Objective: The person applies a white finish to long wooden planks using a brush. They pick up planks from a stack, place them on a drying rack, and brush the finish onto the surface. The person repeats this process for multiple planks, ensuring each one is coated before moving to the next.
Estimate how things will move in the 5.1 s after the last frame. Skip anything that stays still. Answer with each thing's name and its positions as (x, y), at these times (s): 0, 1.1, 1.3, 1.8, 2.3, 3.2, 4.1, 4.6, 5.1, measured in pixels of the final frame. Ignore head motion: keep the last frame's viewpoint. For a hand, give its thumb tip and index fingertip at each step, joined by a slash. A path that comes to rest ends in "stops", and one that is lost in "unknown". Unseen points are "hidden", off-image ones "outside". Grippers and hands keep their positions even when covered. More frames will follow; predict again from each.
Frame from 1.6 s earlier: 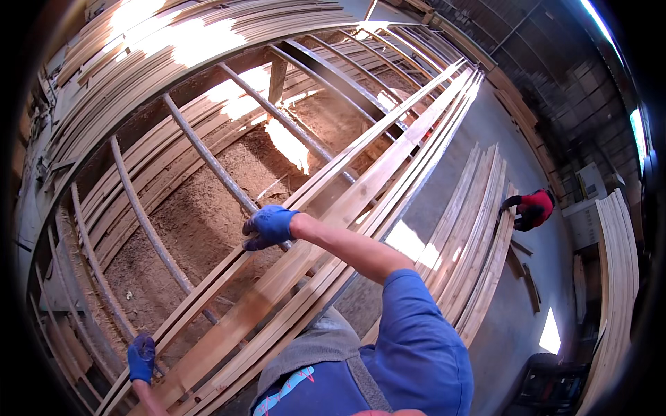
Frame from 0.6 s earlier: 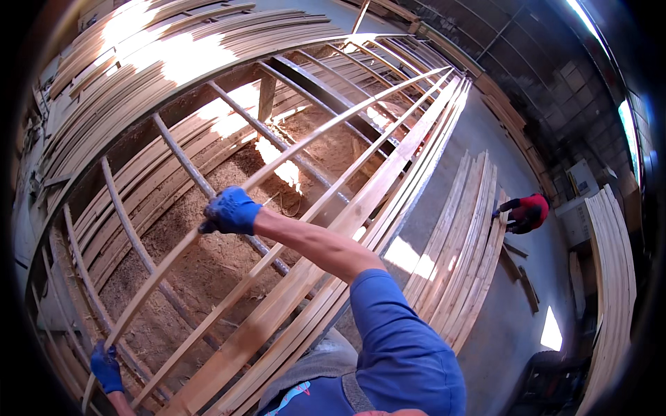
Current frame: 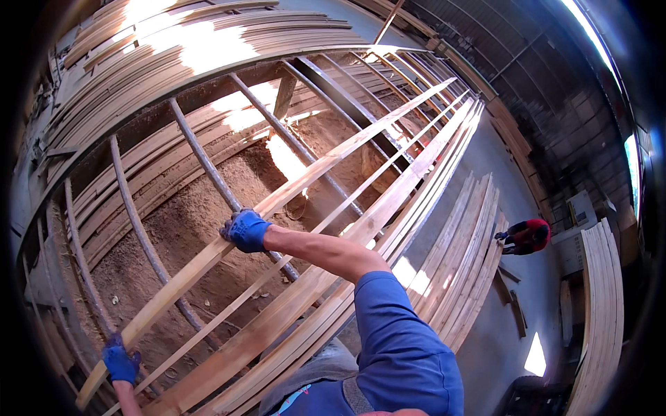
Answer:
long yellowish wooden plank: (281, 198) (195, 163) stops
long pale wooden plank: (317, 229) (317, 229) (319, 227) (307, 239) (302, 263) (302, 263) (258, 248) (240, 225) (240, 226)
long pinkish wooden plank: (317, 279) (317, 279) (335, 270) (349, 294) (340, 310) (340, 292) (307, 317) stops
left hand: (133, 352)/(118, 335) (186, 339)/(165, 314) (189, 361)/(169, 339) (179, 347)/(171, 338) (218, 397)/(207, 390) (231, 375)/(229, 380) (238, 362)/(235, 366) (240, 368)/(235, 368) (237, 369)/(232, 367)
right hand: (234, 236)/(233, 234) (255, 320)/(254, 310) (272, 328)/(267, 309) (291, 334)/(302, 320) (324, 286)/(334, 282) (277, 370)/(270, 353) (228, 273)/(228, 270) (218, 249)/(215, 247) (204, 257)/(200, 255)

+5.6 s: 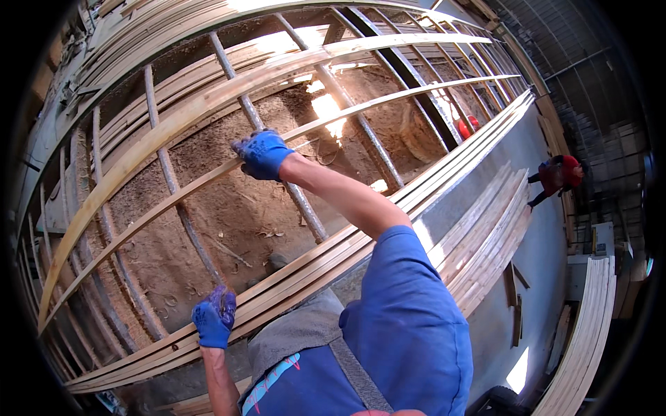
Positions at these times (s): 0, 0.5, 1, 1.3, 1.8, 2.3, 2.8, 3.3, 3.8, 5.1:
long pale wooden plank: (281, 138) (120, 374) stops
bundle of long wooden planks: hidden outside outside outside outside outside outside (238, 400) (250, 386) outside
left hand: (229, 296)/(225, 294) (236, 287)/(217, 277) (208, 362)/(193, 349) outside/(151, 415) unknown
right hand: (247, 163)/(239, 149) (252, 205)/(238, 183) (199, 296)/(198, 275) (150, 312)/(148, 297) outside outside outside (201, 415)/(200, 413) (198, 413)/(197, 412) outside

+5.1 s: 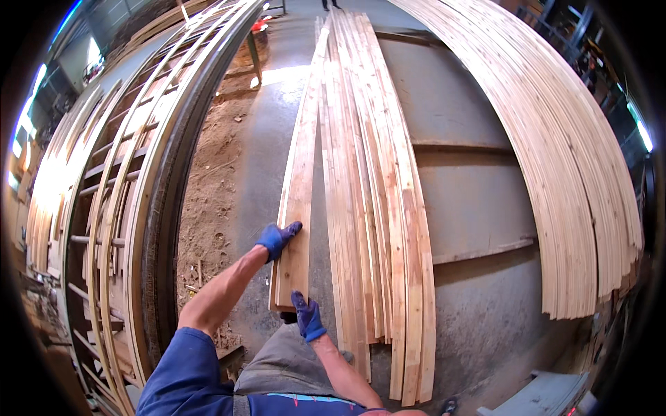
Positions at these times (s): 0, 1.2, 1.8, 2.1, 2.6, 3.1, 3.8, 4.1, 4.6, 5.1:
bundle of long wooden planks: (300, 172) (276, 125) (280, 95) (278, 97) (276, 99) (277, 98) (258, 95) (235, 92) (202, 101) (163, 104)
left hand: (297, 224)/(286, 238) (202, 225)/(202, 231) (205, 185)/(205, 194) (205, 188)/(205, 199) (201, 207)/(201, 220) (199, 211)/(200, 225) (201, 222)/(200, 234) (187, 161)/(170, 155) (154, 205)/(141, 198) (111, 248)/(107, 244)
right hand: (294, 292)/(287, 297) (262, 128)/(272, 136) (257, 106)/(273, 107) (257, 104)/(273, 106) (256, 105)/(272, 106) (258, 100)/(278, 101) (254, 79)/(244, 87) (230, 84)/(211, 94) (195, 101)/(187, 116) (238, 13)/(241, 19)

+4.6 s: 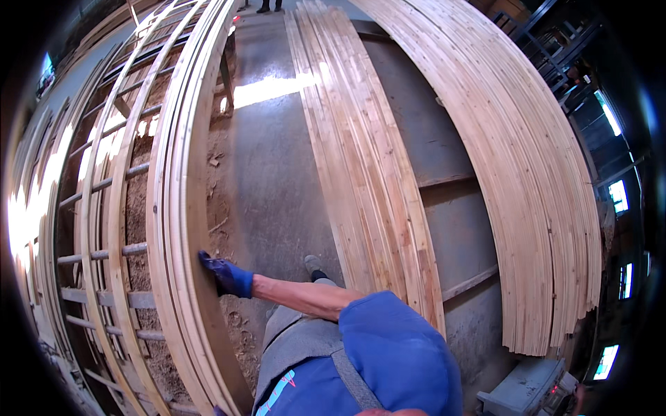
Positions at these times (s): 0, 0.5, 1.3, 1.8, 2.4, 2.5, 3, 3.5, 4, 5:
long pinkish wooden plank: (145, 215) (145, 215) (145, 215) (145, 215) (145, 215) (145, 215) (145, 215) (145, 215) (150, 260) (149, 260)
bundle of long wooden planks: (187, 208) (141, 244) (147, 257) (149, 243) (158, 257) (126, 276) (131, 275) (144, 268) (134, 261) (155, 255)
left hand: (251, 414)/(213, 401) outside outside outside outside outside outside (190, 395)/(170, 391) (184, 396)/(164, 392) outside
right hand: (202, 253)/(191, 265) (257, 91)/(255, 96) outside (182, 81)/(191, 73) (128, 276)/(97, 271) (135, 288)/(111, 289) (147, 288)/(136, 285) (166, 324)/(161, 321) (193, 331)/(183, 328) (184, 334)/(178, 331)

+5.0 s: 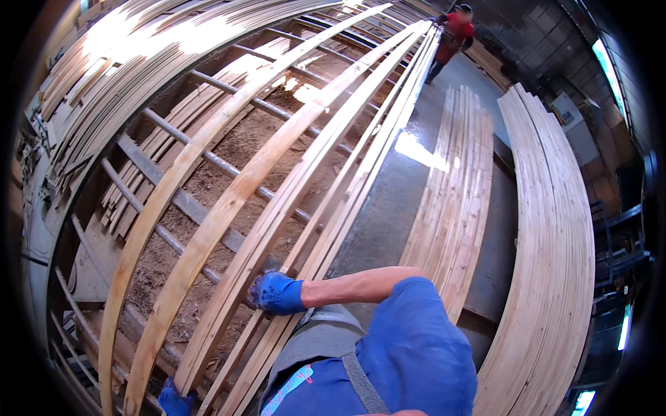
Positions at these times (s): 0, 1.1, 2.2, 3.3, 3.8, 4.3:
bundle of long wooden planks: (276, 213) (290, 215) (306, 220) stops
left hand: (193, 396)/(169, 379) (197, 410)/(178, 395) (183, 364)/(183, 356) (212, 354)/(209, 366) (204, 354)/(204, 366) (205, 356)/(199, 358)
right hand: (266, 307)/(261, 301) (268, 306)/(266, 303) (383, 251)/(380, 246) (210, 259)/(190, 245) (219, 305)/(196, 293) (248, 335)/(232, 318)

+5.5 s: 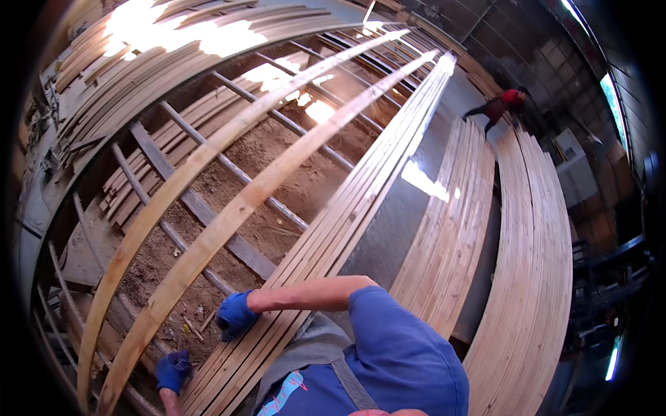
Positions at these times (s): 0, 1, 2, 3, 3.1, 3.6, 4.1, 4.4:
long pale wooden plank: (258, 190) (258, 190) (258, 190) (258, 190) (258, 190) (226, 221) (241, 207) (275, 203)
left hand: (185, 352)/(187, 364) (196, 347)/(193, 351) (203, 357)/(196, 348) (195, 345)/(199, 349) (194, 345)/(198, 350) (198, 347)/(195, 344) (198, 353)/(195, 348) (190, 355)/(180, 346)
right hand: (228, 340)/(233, 329) (211, 326)/(216, 316) (288, 298)/(283, 289) (268, 315)/(261, 307) (260, 313)/(252, 305) (213, 275)/(192, 245) (216, 260)/(204, 243) (226, 272)/(225, 260)

